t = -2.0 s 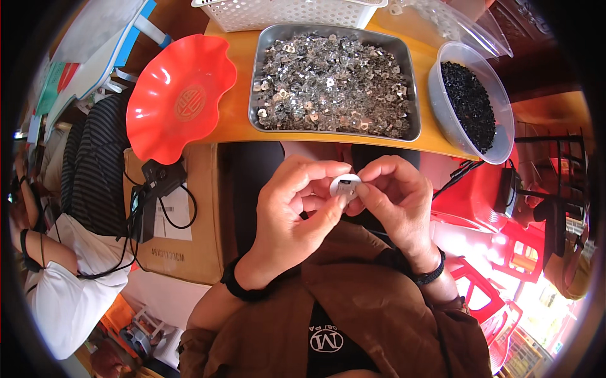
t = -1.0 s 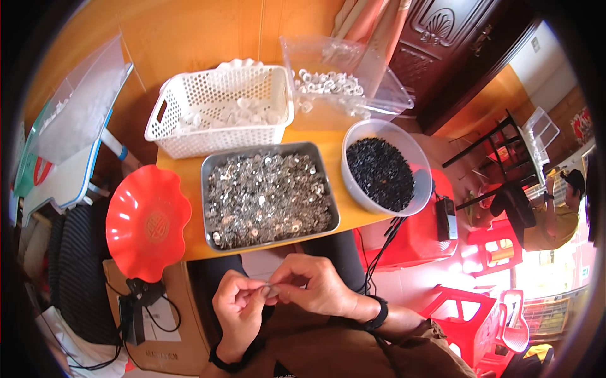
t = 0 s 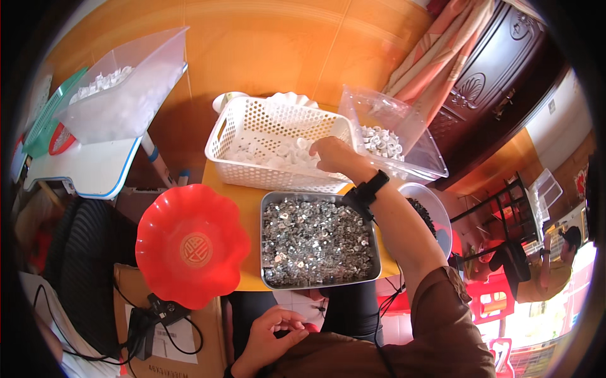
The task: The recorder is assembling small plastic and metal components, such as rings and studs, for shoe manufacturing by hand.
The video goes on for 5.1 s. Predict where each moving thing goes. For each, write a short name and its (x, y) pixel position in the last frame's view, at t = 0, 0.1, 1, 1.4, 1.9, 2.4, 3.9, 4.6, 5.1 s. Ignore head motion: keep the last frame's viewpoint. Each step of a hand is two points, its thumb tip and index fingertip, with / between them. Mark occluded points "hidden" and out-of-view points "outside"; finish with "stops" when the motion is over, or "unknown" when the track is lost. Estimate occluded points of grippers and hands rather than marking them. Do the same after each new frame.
white round plastic disc: hidden hidden (337, 322) (341, 325) (347, 323) (338, 323) (316, 313) (336, 323) (339, 329)
small metal clip: hidden hidden hidden hidden hidden hidden (318, 259) (342, 315) (342, 319)
left hand: (304, 332)/(302, 319) (300, 329)/(297, 316) (329, 325)/(325, 307) (335, 327)/(329, 309) (336, 328)/(335, 311) (330, 326)/(329, 311) (308, 315)/(310, 304) (329, 321)/(330, 309) (339, 326)/(339, 317)
right hand: (322, 158)/(312, 155) (321, 160)/(313, 159) (344, 319)/(332, 311) (346, 334)/(346, 311) (346, 332)/(352, 315) (337, 333)/(345, 310) (324, 259)/(322, 255) (355, 316)/(353, 314) (354, 324)/(352, 320)

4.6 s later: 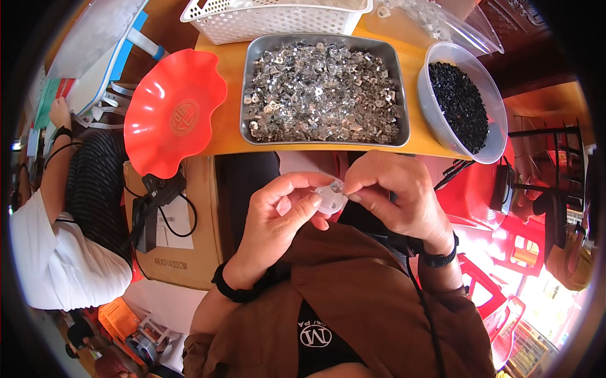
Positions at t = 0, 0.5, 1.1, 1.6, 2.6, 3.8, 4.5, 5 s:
white round plastic disc: (329, 198) (333, 209) (333, 204) (342, 198) (343, 203) (342, 207) (347, 203) (347, 203)
small metal clip: (337, 187) (340, 194) (334, 193) (339, 197) hidden (343, 207) hidden hidden
left hand: (317, 193)/(326, 178) (332, 204)/(337, 192) (334, 200)/(333, 189) (335, 207)/(340, 180) (335, 211)/(339, 186) (335, 210)/(342, 191) (344, 216)/(347, 194) (339, 213)/(344, 192)
right hand: (357, 193)/(353, 188) (358, 206)/(353, 198) (351, 203)/(347, 193) (353, 206)/(353, 195) (355, 209)/(349, 199) (357, 212)/(360, 202) (361, 211)/(358, 200) (352, 206)/(369, 195)

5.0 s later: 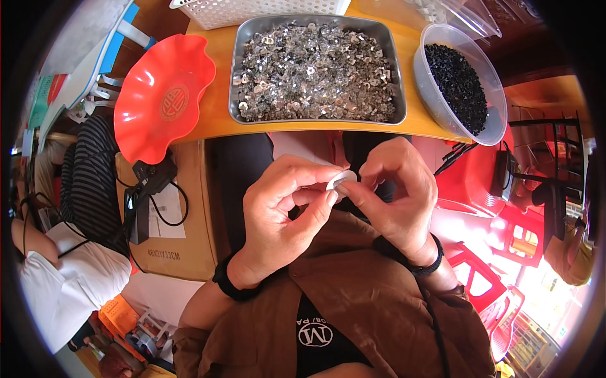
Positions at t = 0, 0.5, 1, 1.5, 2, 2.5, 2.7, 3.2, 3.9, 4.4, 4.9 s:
white round plastic disc: (341, 181) (326, 182) (339, 186) (328, 193) (335, 185) (317, 195) (326, 183) (331, 180) (350, 204) (357, 200) (357, 181)
small metal clip: hidden (327, 186) (338, 187) (336, 187) (334, 186) (333, 184) (332, 183) (331, 181) (347, 204) (354, 201) (355, 182)
left hand: (332, 193)/(337, 169) (320, 179)/(325, 163) (332, 188)/(338, 167) (328, 191)/(329, 181) (318, 183)/(333, 164) (314, 186)/(314, 184) (323, 182)/(327, 165) (329, 198)/(329, 154) (342, 222)/(346, 169) (349, 220)/(352, 172) (355, 194)/(357, 160)
right hand: (347, 185)/(364, 173) (334, 197)/(337, 160) (345, 204)/(347, 174) (334, 208)/(333, 187) (339, 203)/(341, 172) (322, 210)/(319, 184) (330, 203)/(331, 173) (437, 130)/(442, 112) (469, 114)/(464, 107) (475, 103)/(471, 92) (426, 144)/(422, 135)

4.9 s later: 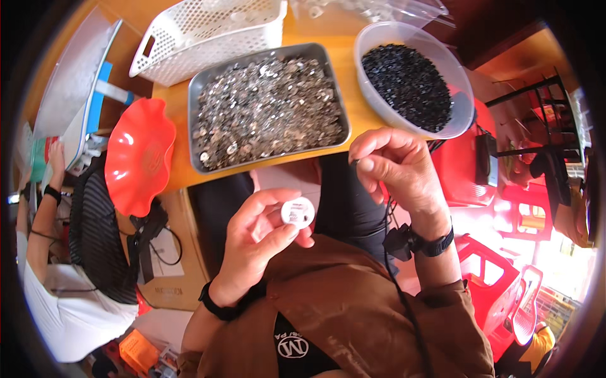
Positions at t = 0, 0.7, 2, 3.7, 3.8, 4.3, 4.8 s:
white round plastic disc: (297, 213) (294, 219) (276, 215) (283, 221) (284, 220) (281, 218) (280, 214)
small black plastic insert: (356, 163) hidden (296, 218) (282, 216) stops
left hand: (295, 225)/(296, 193) (293, 221)/(296, 215) (288, 220)/(280, 212) (297, 235)/(278, 209) (297, 235)/(278, 209) (283, 222)/(278, 208) (275, 220)/(273, 207)
right hand: (360, 161)/(354, 154) (304, 219)/(305, 213) (305, 221)/(307, 215) (299, 216)/(294, 212) (299, 214)/(294, 210) (296, 220)/(288, 210) (290, 217)/(288, 201)

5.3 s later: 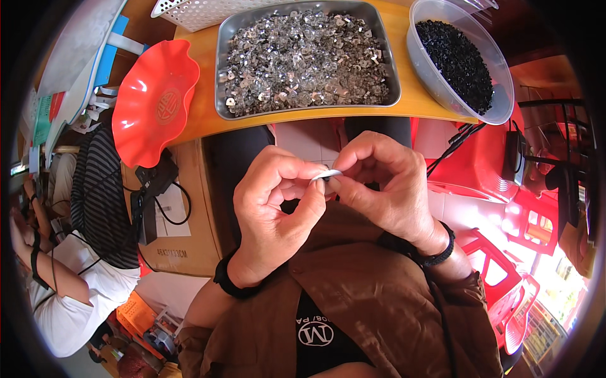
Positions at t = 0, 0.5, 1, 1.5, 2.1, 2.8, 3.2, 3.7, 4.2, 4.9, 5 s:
white round plastic disc: (327, 178) (326, 166) (330, 171) (339, 173) (327, 164) (326, 177) (334, 168) (326, 163) (335, 168) (319, 166) (320, 168)
left hand: (321, 183)/(317, 170) (321, 173)/(316, 161) (324, 181)/(320, 165) (327, 180)/(327, 168) (320, 172)/(318, 155) (321, 180)/(320, 164) (325, 178)/(320, 156) (319, 179)/(316, 156) (324, 180)/(324, 164) (318, 173)/(314, 156) (320, 172)/(312, 154)
right hand: (334, 178)/(341, 166) (335, 164)/(338, 154) (334, 171)/(338, 156) (346, 172)/(347, 158) (333, 168)/(347, 154) (341, 184)/(343, 172) (344, 175)/(348, 159) (333, 169)/(337, 146) (342, 171)/(341, 151) (337, 172)/(339, 153) (337, 174)/(336, 153)

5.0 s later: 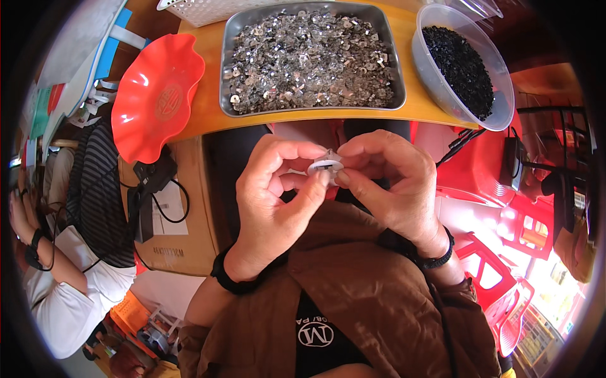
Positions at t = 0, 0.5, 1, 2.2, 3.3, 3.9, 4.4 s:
left hand: (326, 172)/(319, 153) (320, 177)/(318, 163) (311, 175)/(312, 162) (286, 178)/(279, 151) (300, 186)/(283, 180) (293, 178)/(279, 166) (276, 175)/(268, 169)
right hand: (342, 174)/(343, 153) (334, 178)/(345, 169) (329, 175)/(342, 169) outside (303, 183)/(310, 183) (298, 176)/(312, 166) (309, 171)/(310, 161)

